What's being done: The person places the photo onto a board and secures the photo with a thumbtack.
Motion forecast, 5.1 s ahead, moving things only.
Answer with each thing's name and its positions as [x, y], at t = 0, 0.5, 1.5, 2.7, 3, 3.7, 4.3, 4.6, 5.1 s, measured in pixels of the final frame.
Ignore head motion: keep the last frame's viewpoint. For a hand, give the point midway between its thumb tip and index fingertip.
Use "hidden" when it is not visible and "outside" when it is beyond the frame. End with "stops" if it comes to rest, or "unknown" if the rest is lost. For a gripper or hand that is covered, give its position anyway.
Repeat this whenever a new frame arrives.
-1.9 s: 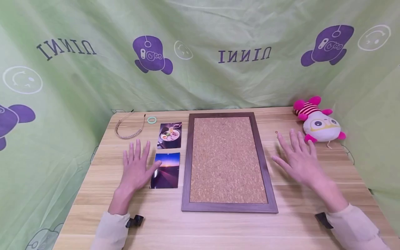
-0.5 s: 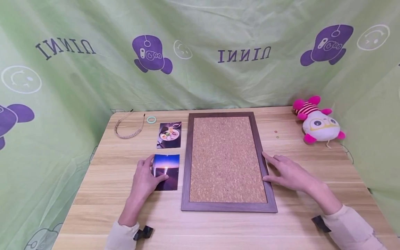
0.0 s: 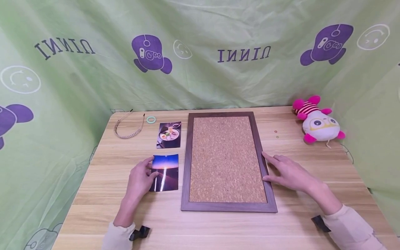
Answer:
sunset landscape photo: [164, 172] [161, 166] [199, 151] [220, 136] stops
left hand: [154, 166] [148, 159] [187, 143] [210, 130] [210, 130] [217, 141] stops
right hand: [264, 166] [264, 167] [264, 166] [264, 166] [264, 166] [264, 166] [263, 166] [266, 159] [279, 139]

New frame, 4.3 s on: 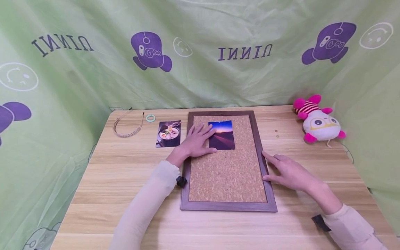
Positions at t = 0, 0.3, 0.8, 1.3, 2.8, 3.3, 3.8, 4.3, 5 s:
gold thumbtack: [277, 136] [277, 136] [277, 136] [277, 136] [277, 136] [267, 132] [253, 127] [242, 124] [235, 119]
right hand: [264, 166] [266, 159] [280, 139] [279, 137] [280, 136] [270, 133] [256, 127] [245, 125] [236, 121]

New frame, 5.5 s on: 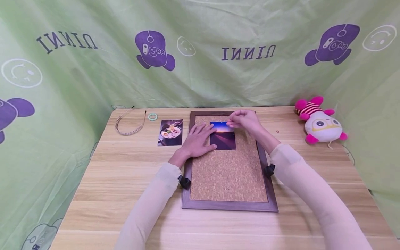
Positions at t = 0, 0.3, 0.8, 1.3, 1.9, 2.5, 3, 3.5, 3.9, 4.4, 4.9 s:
gold thumbtack: [229, 118] [224, 120] stops
right hand: [230, 117] [224, 119] [221, 121] [222, 121] [222, 122] [223, 122] [223, 123] [224, 122] [225, 120] [228, 120] [234, 128]

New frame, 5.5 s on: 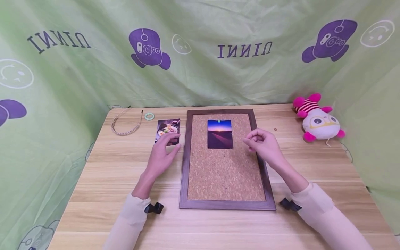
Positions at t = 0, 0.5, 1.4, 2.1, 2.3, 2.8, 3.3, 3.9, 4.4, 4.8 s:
ramen bowl photo: [168, 131] [168, 131] [168, 131] [167, 132] [167, 132] [167, 135] [164, 141] [165, 139] [178, 140] [194, 146]
left hand: [179, 140] [166, 138] [155, 135] [159, 133] [160, 133] [160, 137] [154, 144] [153, 142] [166, 143] [180, 148]
right hand: [246, 140] [260, 148] [263, 159] [266, 165] stops

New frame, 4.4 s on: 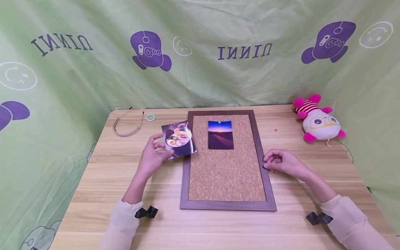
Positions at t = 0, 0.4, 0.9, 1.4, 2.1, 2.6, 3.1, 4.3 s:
ramen bowl photo: [179, 140] [194, 147] [210, 160] [222, 170] stops
left hand: [167, 143] [181, 149] [198, 160] [210, 169] [213, 170] [212, 169] [213, 173] [217, 179]

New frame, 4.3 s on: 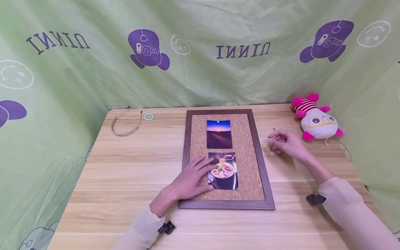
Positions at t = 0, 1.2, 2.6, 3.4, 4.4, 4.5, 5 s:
gold thumbtack: [274, 128] [274, 129] [271, 132] [263, 133] [239, 140] [238, 140] [228, 146]
right hand: [271, 141] [276, 130] [274, 132] [265, 133] [241, 140] [239, 141] [230, 148]

